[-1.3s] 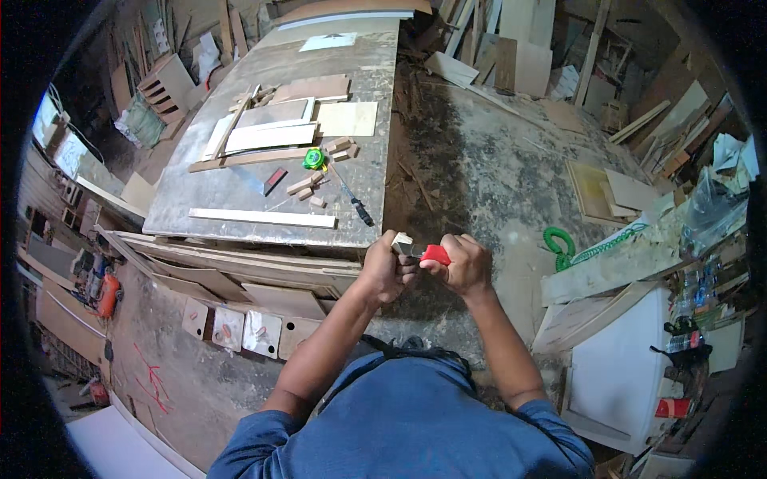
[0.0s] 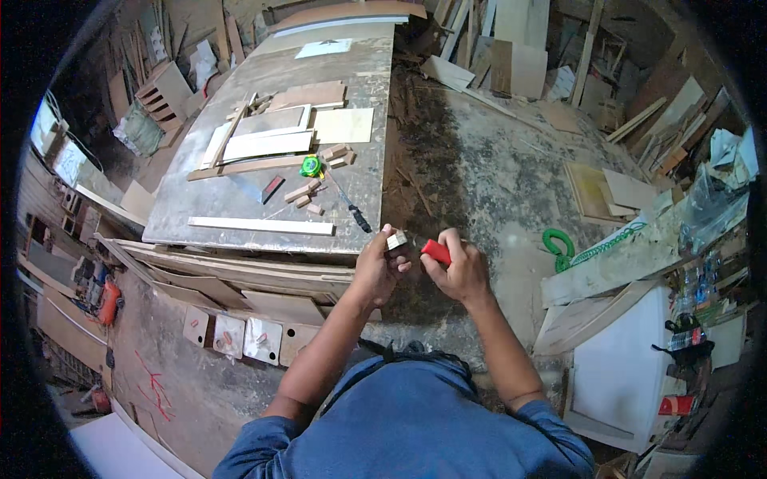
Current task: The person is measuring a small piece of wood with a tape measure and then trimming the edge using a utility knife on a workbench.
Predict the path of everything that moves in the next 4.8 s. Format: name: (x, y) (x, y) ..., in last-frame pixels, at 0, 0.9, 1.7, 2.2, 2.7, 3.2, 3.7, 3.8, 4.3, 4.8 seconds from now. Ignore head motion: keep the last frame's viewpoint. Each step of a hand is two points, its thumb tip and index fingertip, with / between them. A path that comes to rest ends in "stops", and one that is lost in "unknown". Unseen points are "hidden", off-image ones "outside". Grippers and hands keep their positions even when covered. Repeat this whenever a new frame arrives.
small light wood block: (397, 241) (395, 233) (396, 236) (397, 236) (397, 232) (400, 234) (397, 232) (396, 232) (372, 259) (350, 249)
red utility knife: (434, 250) (447, 252) (442, 253) (443, 252) (441, 251) (439, 251) (432, 244) (431, 246) (410, 267) (376, 271)
left hand: (385, 226)/(397, 236) (381, 228)/(396, 235) (385, 230)/(400, 239) (386, 230)/(400, 239) (391, 233)/(396, 240) (396, 235)/(402, 239) (400, 236)/(401, 236) (399, 236)/(400, 235) (369, 257)/(372, 260) (346, 251)/(340, 243)
right hand: (424, 256)/(442, 247) (449, 245)/(435, 254) (448, 247)/(433, 256) (448, 248)/(431, 253) (446, 249)/(431, 249) (441, 253)/(429, 246) (432, 256)/(429, 256) (429, 258)/(429, 259) (409, 281)/(412, 265) (375, 282)/(379, 271)

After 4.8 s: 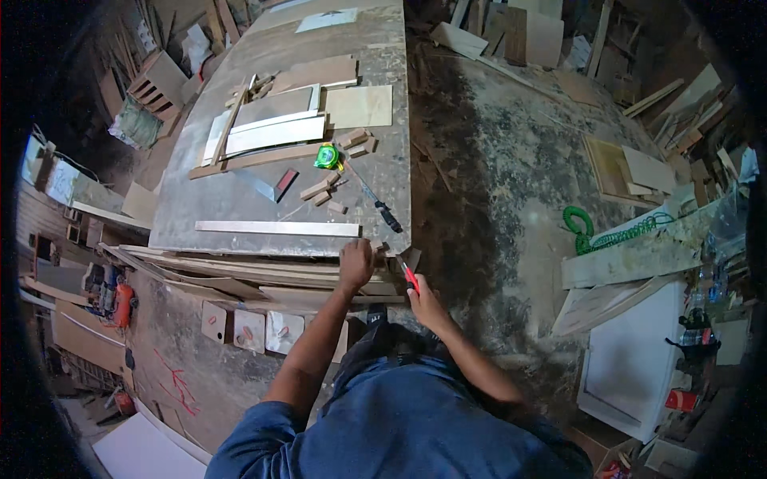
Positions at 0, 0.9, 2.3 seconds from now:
small light wood block: (378, 249) (350, 233) (372, 241)
red utility knife: (410, 277) (390, 264) (383, 262)
left hand: (373, 252)/(367, 243) (345, 241)/(346, 225) (367, 250)/(370, 229)
right hand: (410, 289)/(413, 276) (386, 276)/(394, 263) (380, 286)/(392, 255)

